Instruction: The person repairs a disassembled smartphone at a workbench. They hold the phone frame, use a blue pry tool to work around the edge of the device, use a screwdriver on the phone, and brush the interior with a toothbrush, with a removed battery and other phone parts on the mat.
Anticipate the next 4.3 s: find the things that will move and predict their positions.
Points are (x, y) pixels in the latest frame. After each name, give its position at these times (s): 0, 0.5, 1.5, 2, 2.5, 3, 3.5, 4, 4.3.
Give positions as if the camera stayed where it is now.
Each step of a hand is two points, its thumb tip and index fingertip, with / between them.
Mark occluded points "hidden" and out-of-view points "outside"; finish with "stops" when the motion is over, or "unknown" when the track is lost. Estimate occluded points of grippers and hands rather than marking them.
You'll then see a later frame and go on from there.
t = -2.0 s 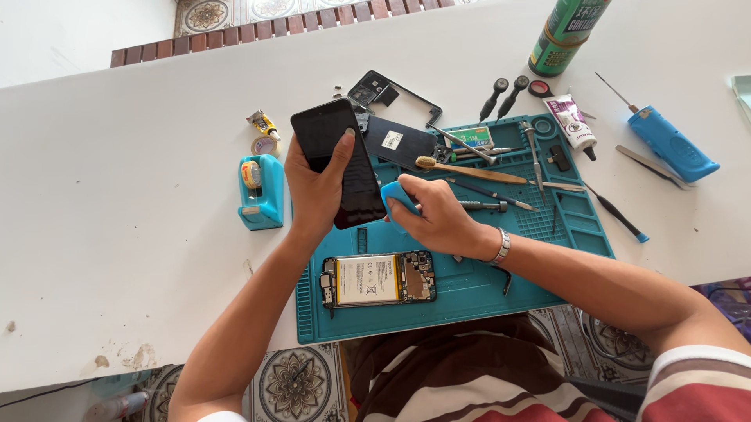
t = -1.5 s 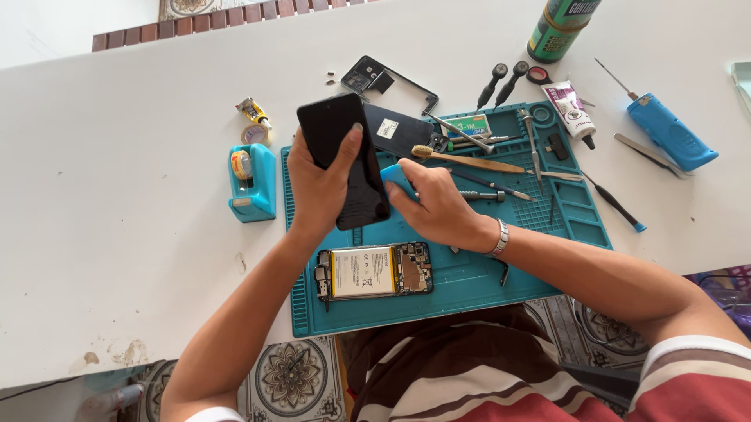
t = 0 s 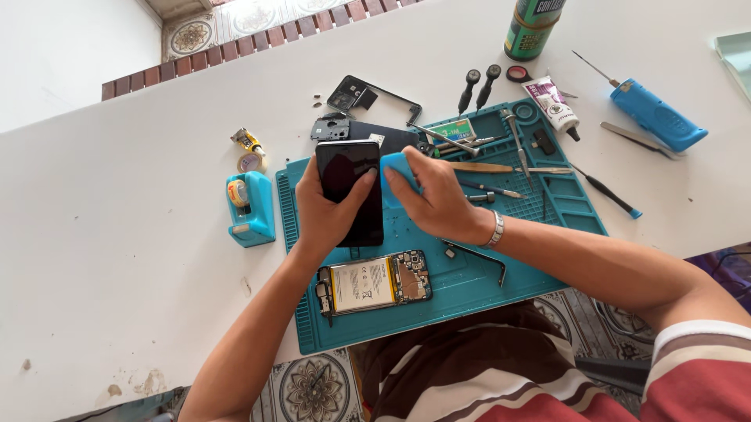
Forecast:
black smartphone with open back: (351, 192) (357, 192) (327, 196) (327, 183) (333, 180) (324, 169) (329, 162) (325, 162) (310, 154)
blue plastic pry tool: (399, 178) (404, 172) (385, 203) hidden hidden hidden hidden (396, 186) (402, 181)
left hand: (371, 175)/(355, 159) (397, 200)/(345, 153) (298, 169)/(343, 168) (289, 165)/(347, 159) (294, 159)/(351, 154) (316, 155)/(321, 120) (331, 157)/(341, 143) (318, 150)/(333, 149) (293, 152)/(316, 153)
right hand: (387, 175)/(404, 181) (392, 168)/(402, 172) (368, 212)/(362, 185) (366, 222)/(359, 202) (377, 188)/(364, 169) (374, 199)/(377, 156) (377, 207)/(376, 163) (377, 206)/(374, 157) (387, 180)/(381, 161)

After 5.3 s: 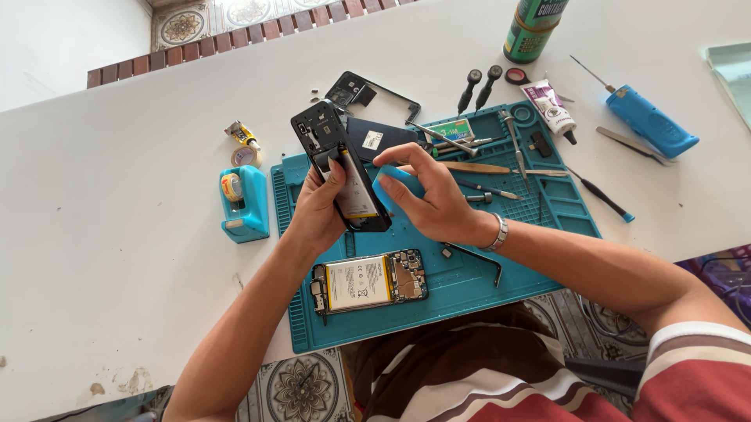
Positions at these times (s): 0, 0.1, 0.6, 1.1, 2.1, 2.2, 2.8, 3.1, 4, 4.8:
black smartphone with open back: (341, 168) (342, 168) (353, 179) (361, 188) (365, 195) stops
blue plastic pry tool: (397, 186) (397, 186) (399, 183) (400, 183) (404, 183) (404, 182) (399, 185) (394, 181) (394, 177) (402, 170)
left hand: (332, 164)/(342, 165) (333, 164)/(342, 164) (352, 177)/(358, 174) (364, 177)/(367, 176) (371, 181)/(375, 181) (369, 183)/(375, 176) (371, 193)/(376, 180) (362, 190)/(371, 178) (362, 189)/(376, 165) (370, 194)/(376, 179)
right hand: (382, 182)/(378, 164) (382, 181)/(379, 165) (382, 181)/(378, 166) (388, 170)/(390, 172) (399, 151)/(398, 160) (401, 151)/(398, 158) (391, 169)/(390, 169) (378, 179)/(380, 179) (380, 171)/(370, 168) (384, 167)/(379, 163)

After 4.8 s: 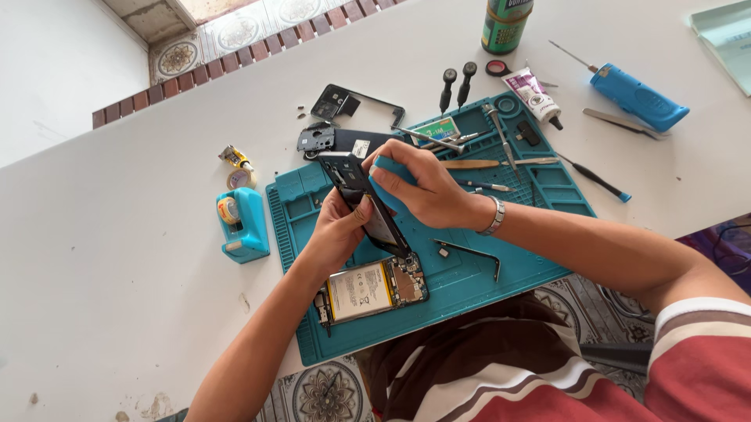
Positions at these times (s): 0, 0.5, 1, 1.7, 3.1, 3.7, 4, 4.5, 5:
black smartphone with open back: (364, 203) (367, 206) (371, 204) (376, 198) (305, 177) stops
blue plastic pry tool: (393, 175) (398, 172) hidden hidden hidden (394, 195) (396, 190) (395, 188) (397, 195)
left hand: (367, 201)/(372, 186) (375, 203)/(376, 190) (384, 202)/(382, 194) (392, 196)/(386, 186) (299, 161)/(327, 156) (305, 161)/(327, 156) (306, 163)/(324, 156) stops
right hand: (375, 174)/(371, 170) (379, 173)/(379, 171) (386, 162)/(384, 166) (398, 145)/(402, 165) (394, 206)/(421, 197) (412, 205)/(418, 199) (421, 212)/(420, 210) (410, 215)/(406, 216) (406, 188)/(407, 183)

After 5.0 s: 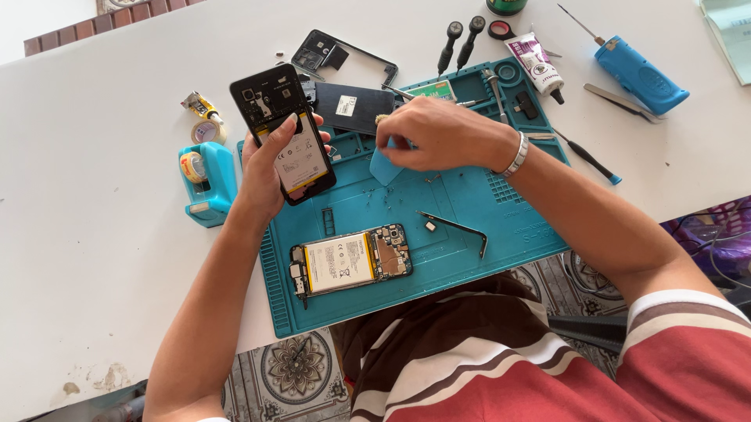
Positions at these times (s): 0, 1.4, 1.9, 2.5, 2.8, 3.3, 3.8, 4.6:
black smartphone with open back: (283, 134) (288, 135) (283, 133) (286, 133) (289, 135) (293, 136) (298, 141) (305, 143)
dark gray precision screwdriver: hidden hidden (513, 158) (529, 146) (442, 30) (392, 93) (375, 133) (376, 133)
left hand: (289, 121)/(302, 113) (285, 114)/(310, 111) (281, 114)/(304, 110) (286, 117)/(307, 110) (289, 118)/(307, 111) (299, 123)/(320, 116) (289, 131)/(322, 121) (322, 137)/(324, 120)
right hand: (392, 156)/(392, 150) (474, 168)/(473, 145) (508, 127)/(515, 123) (529, 122)/(534, 127) (485, 24)/(486, 18) (399, 89)/(379, 108) (366, 144)/(367, 125) (359, 139)/(363, 128)

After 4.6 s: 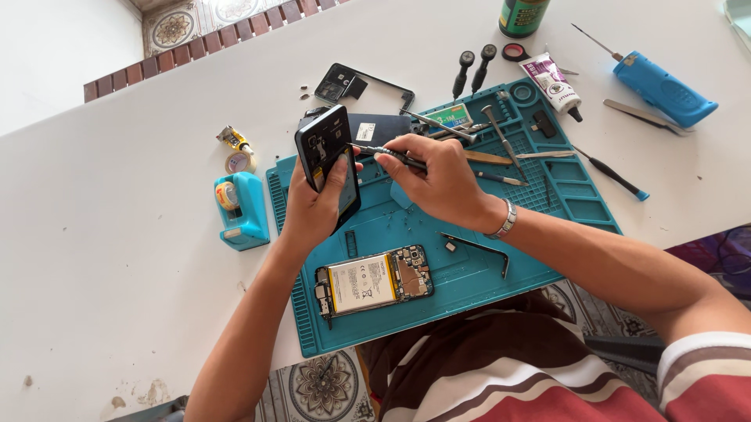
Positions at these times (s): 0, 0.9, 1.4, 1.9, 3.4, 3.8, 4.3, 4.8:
black smartphone with open back: (329, 168) (320, 171) (319, 170) (321, 171) (320, 172) (320, 173) (313, 168) (313, 174)
dark gray precision screwdriver: (395, 156) (396, 160) (396, 159) (398, 156) (401, 154) (405, 154) (443, 121) (470, 158)
left hand: (344, 162)/(346, 145) (334, 167)/(343, 153) (334, 166)/(346, 156) (336, 167)/(346, 157) (337, 166)/(346, 155) (337, 168)/(348, 157) (334, 160)/(334, 153) (310, 149)/(320, 160)
right hand: (379, 162)/(383, 152) (373, 172)/(382, 130) (374, 172)/(383, 134) (376, 165)/(387, 130) (375, 171)/(385, 148) (375, 172)/(387, 143) (426, 129)/(439, 123) (399, 207)/(385, 171)

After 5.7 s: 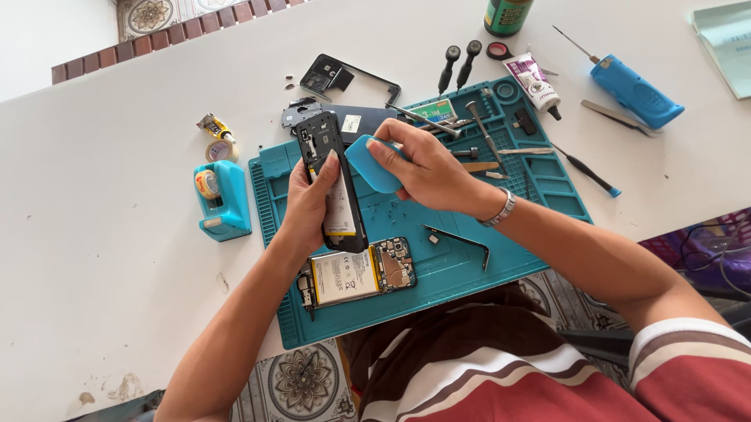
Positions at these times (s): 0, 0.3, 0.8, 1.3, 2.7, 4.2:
black smartphone with open back: (332, 182) (333, 181) (338, 188) (341, 189) (341, 192) (379, 219)
blue plastic pry tool: (375, 164) (371, 166) (372, 153) (379, 169) (385, 174) (407, 169)
left hand: (332, 156)/(335, 156) (331, 157)/(334, 159) (340, 167)/(341, 163) (344, 168)/(343, 165) (344, 167)/(345, 165) (387, 206)/(386, 194)
right hand: (371, 146)/(376, 157) (371, 155)/(378, 165) (375, 154)/(382, 157) (377, 153)/(376, 143) (375, 161)/(373, 141) (399, 127)/(404, 130)

